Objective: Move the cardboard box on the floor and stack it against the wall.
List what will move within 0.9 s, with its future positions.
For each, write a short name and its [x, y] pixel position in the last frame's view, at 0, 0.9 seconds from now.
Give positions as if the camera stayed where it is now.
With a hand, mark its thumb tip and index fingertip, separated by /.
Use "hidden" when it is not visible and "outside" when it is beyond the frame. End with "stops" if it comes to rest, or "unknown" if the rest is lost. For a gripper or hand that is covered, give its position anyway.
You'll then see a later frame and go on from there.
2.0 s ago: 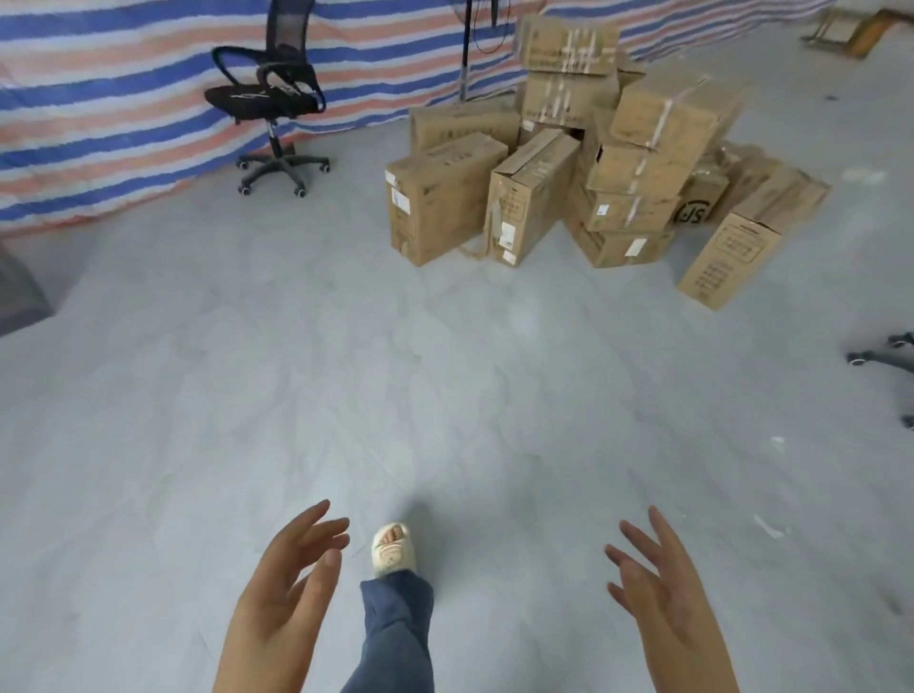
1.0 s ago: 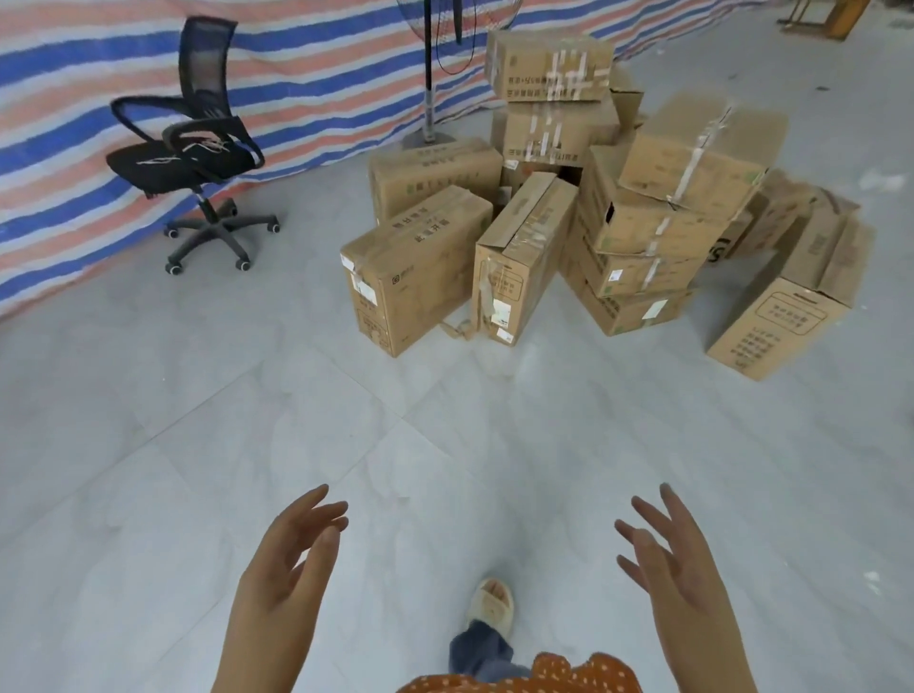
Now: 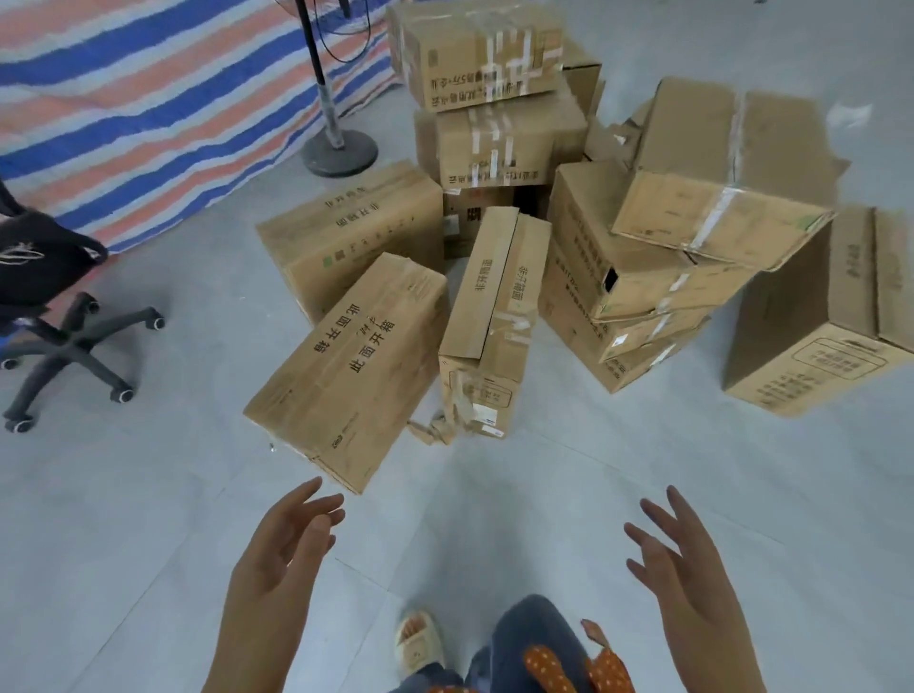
left hand: [314, 527]/[326, 489] [451, 339]/[443, 342]
right hand: [661, 555]/[662, 487] [513, 360]/[526, 360]

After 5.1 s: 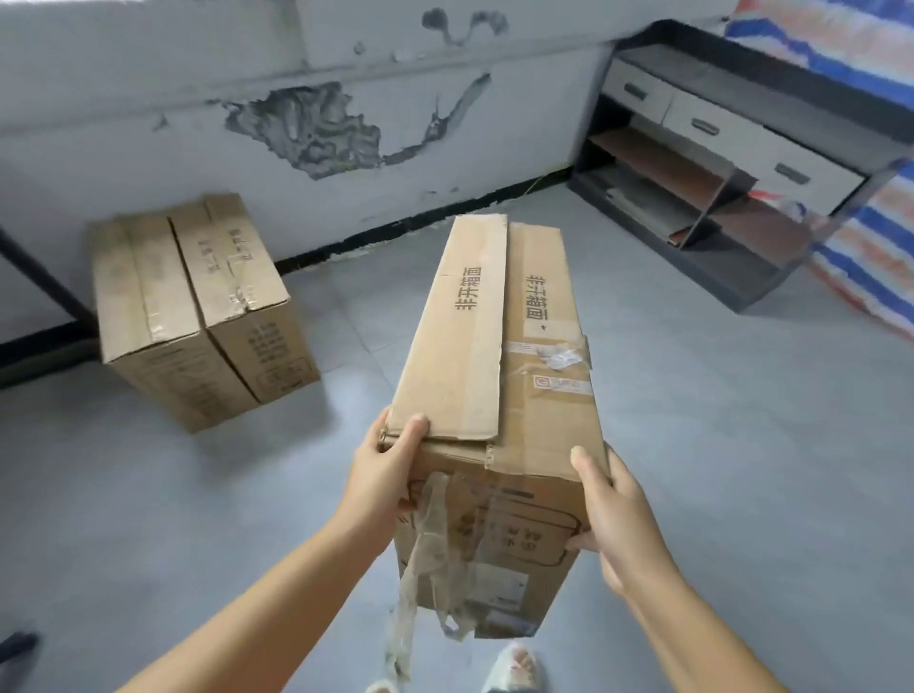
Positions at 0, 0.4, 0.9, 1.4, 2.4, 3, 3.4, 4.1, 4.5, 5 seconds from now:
cardboard box with loose hanging tape: [496, 400] [433, 343] [388, 313] [351, 292] [316, 305] [312, 294] [312, 294] [312, 294] [312, 294] hidden
left hand: [425, 413]/[426, 409] [371, 280]/[371, 274] [313, 216]/[309, 220] [278, 195]/[265, 212] [301, 287]/[301, 297] [288, 288]/[279, 303] [269, 199]/[264, 195] [270, 160]/[275, 140] [375, 229]/[390, 217] [530, 561]/[575, 567]
right hand: [575, 445]/[564, 433] [483, 279]/[473, 276] [397, 195]/[394, 202] [344, 172]/[336, 173] [351, 262]/[348, 258] [347, 253]/[353, 255] [361, 170]/[349, 154] [368, 164]/[422, 182] [415, 287]/[483, 329] outside

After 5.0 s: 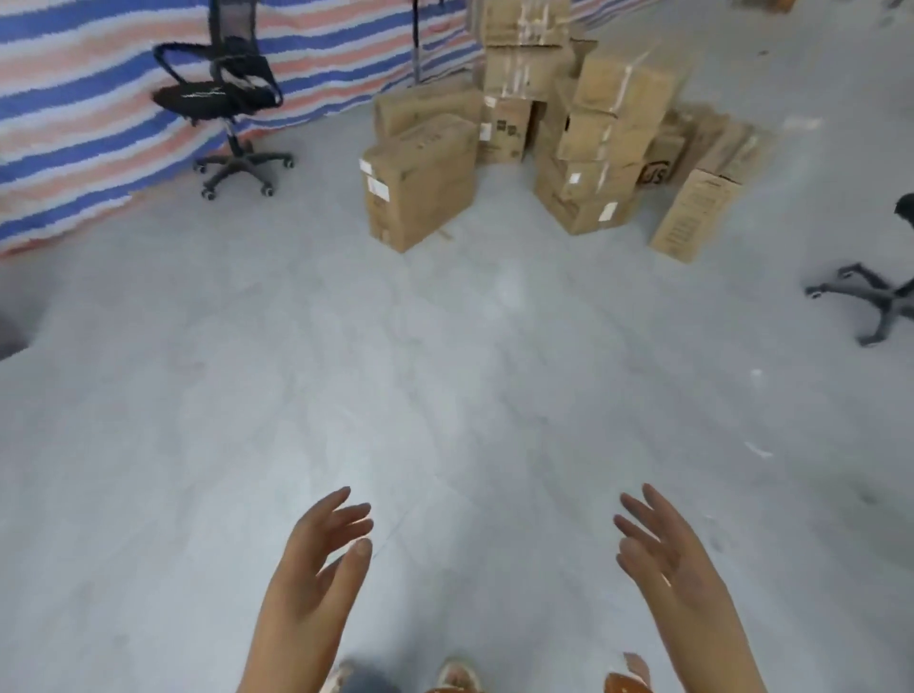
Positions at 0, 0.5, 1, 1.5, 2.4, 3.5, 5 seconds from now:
cardboard box with brown tape: [710, 193] [710, 193] [710, 193] [710, 193] [710, 193] [721, 200] [762, 145]
left hand: [367, 545]/[363, 500] [534, 301]/[551, 266] [651, 210]/[661, 189] [743, 144]/[752, 130] [726, 52]/[725, 50] [711, 172]/[705, 173] [769, 97]/[761, 100]
right hand: [615, 542]/[635, 487] [741, 344]/[752, 337] [819, 233]/[822, 250] [887, 149]/[877, 170] [813, 55]/[810, 82] [745, 171]/[743, 191] [828, 106]/[826, 104]

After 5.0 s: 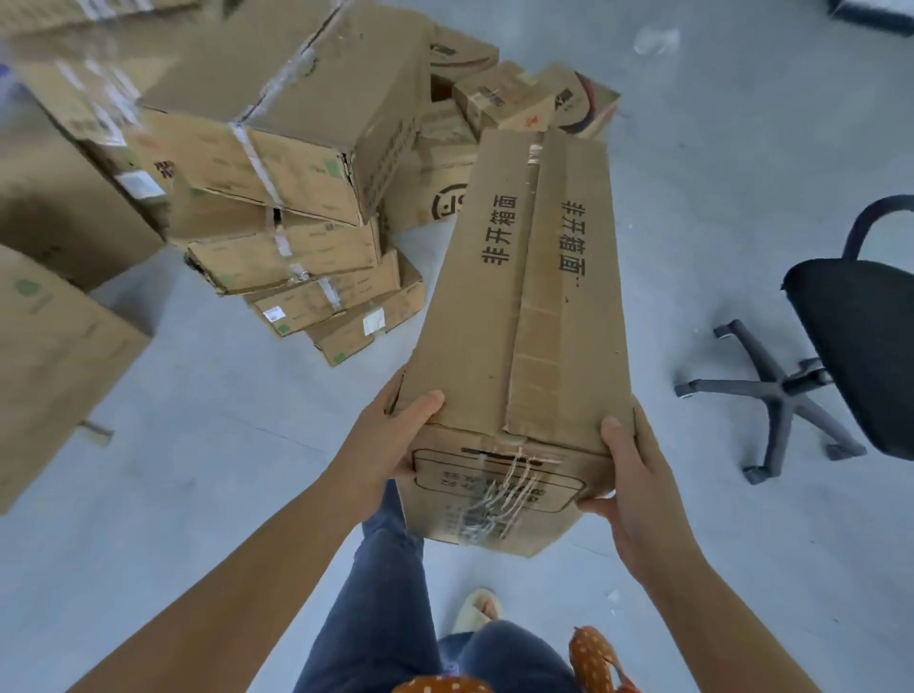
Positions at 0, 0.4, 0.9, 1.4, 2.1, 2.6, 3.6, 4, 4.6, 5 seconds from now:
cardboard box with brown tape: [521, 329] [366, 532] outside hidden hidden hidden hidden hidden hidden hidden
left hand: [439, 390]/[434, 366] [235, 683]/[236, 616] unknown
right hand: [607, 417]/[605, 381] [488, 638]/[483, 574] outside unknown

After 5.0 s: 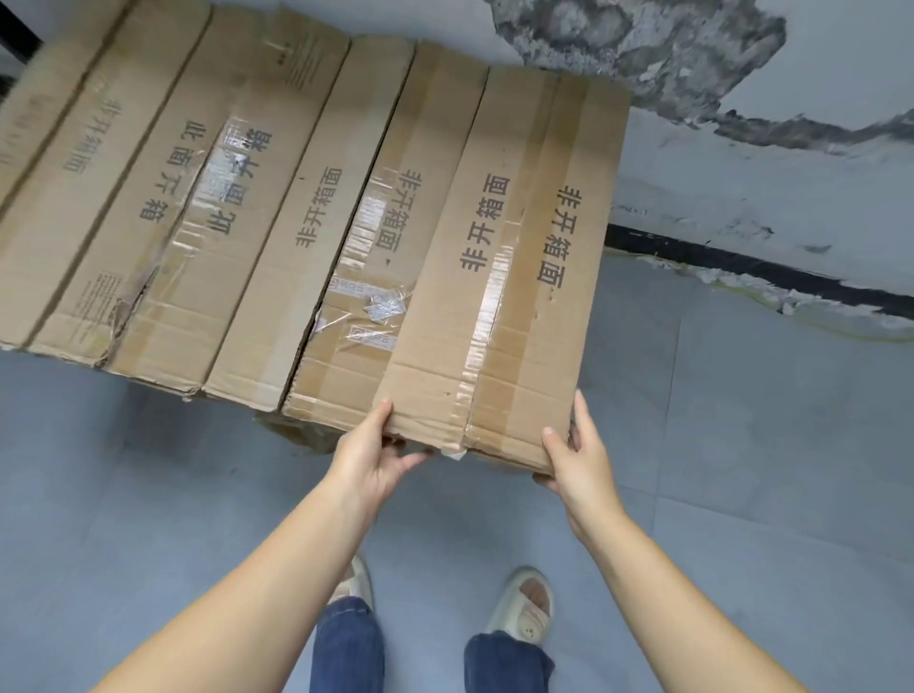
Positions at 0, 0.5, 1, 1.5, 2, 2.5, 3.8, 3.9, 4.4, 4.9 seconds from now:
left hand: [396, 403]/[409, 406] [389, 439]/[399, 430] outside unknown
right hand: [545, 432]/[567, 383] [534, 458]/[558, 412] outside/[626, 618] unknown

